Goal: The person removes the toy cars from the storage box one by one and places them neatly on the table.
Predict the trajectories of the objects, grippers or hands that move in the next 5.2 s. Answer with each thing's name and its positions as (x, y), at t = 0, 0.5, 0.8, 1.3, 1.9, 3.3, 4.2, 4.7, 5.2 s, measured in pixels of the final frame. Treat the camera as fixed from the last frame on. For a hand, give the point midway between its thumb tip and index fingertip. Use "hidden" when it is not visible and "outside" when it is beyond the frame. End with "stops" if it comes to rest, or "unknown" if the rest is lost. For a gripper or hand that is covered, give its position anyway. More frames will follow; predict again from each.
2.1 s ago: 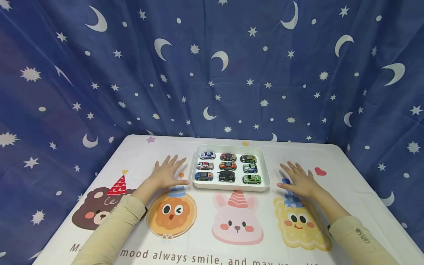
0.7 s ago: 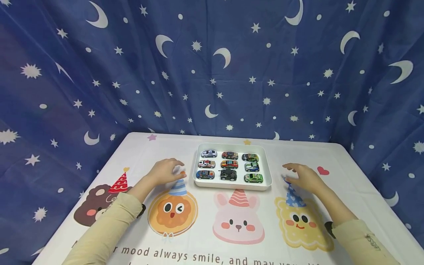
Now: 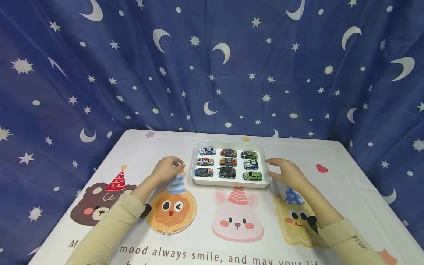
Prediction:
white and blue toy car: (207, 151) (207, 151) (207, 151) (207, 151) (207, 151) (207, 151) (208, 150) (210, 146) (214, 145)
left hand: (183, 164) (189, 162) (192, 161) stops
right hand: (267, 168) (252, 163) (241, 159) (232, 156) (221, 148) (208, 152) (210, 152) (211, 148) (217, 146)

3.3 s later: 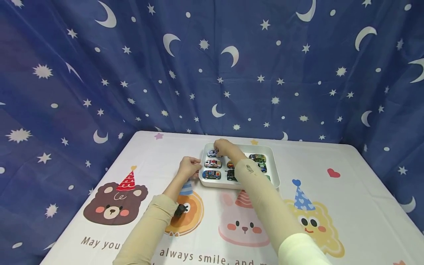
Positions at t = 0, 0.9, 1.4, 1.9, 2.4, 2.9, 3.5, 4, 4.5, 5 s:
white and blue toy car: (215, 153) (216, 152) (218, 148) (222, 147) (228, 148) (236, 152) (246, 159) (256, 163) (271, 164) (282, 164)
right hand: (216, 154) (217, 154) (219, 150) (224, 148) (229, 149) (238, 151) (247, 159) (256, 163) (272, 165) (283, 165)

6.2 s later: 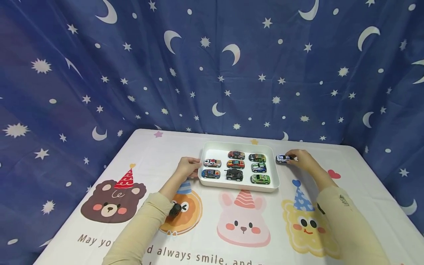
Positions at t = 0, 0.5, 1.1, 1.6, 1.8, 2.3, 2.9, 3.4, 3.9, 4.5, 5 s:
right hand: (285, 158) (285, 160) (284, 160) (284, 159) (284, 158) (285, 157) (282, 157) (276, 157) (271, 156) (258, 156) (246, 154)

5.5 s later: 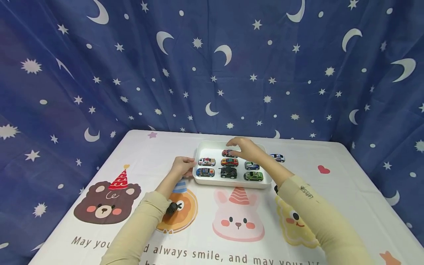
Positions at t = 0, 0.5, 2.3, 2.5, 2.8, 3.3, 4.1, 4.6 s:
white and red toy car: (207, 161) (207, 161) (207, 161) (206, 162) (206, 162) (206, 161) (212, 158) (217, 160)
right hand: (227, 150) (217, 149) unknown

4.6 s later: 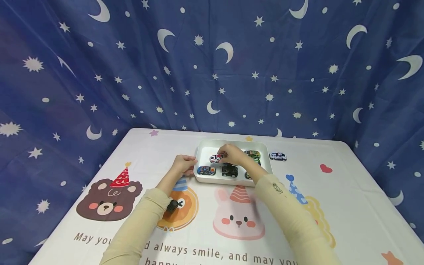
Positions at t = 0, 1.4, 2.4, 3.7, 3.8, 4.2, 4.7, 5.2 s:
white and red toy car: (218, 158) (233, 160) (265, 163) (280, 165) stops
right hand: (216, 157) (239, 160) (266, 164) (282, 165) (282, 165) (281, 166) stops

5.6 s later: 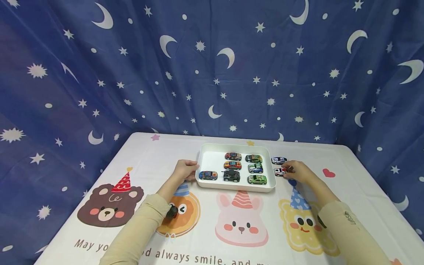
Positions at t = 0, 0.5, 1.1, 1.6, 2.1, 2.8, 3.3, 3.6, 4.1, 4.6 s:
right hand: (281, 171) (280, 170) (275, 163) (266, 162) (253, 162) (231, 165) (220, 167) (216, 167) (211, 171) (208, 173)

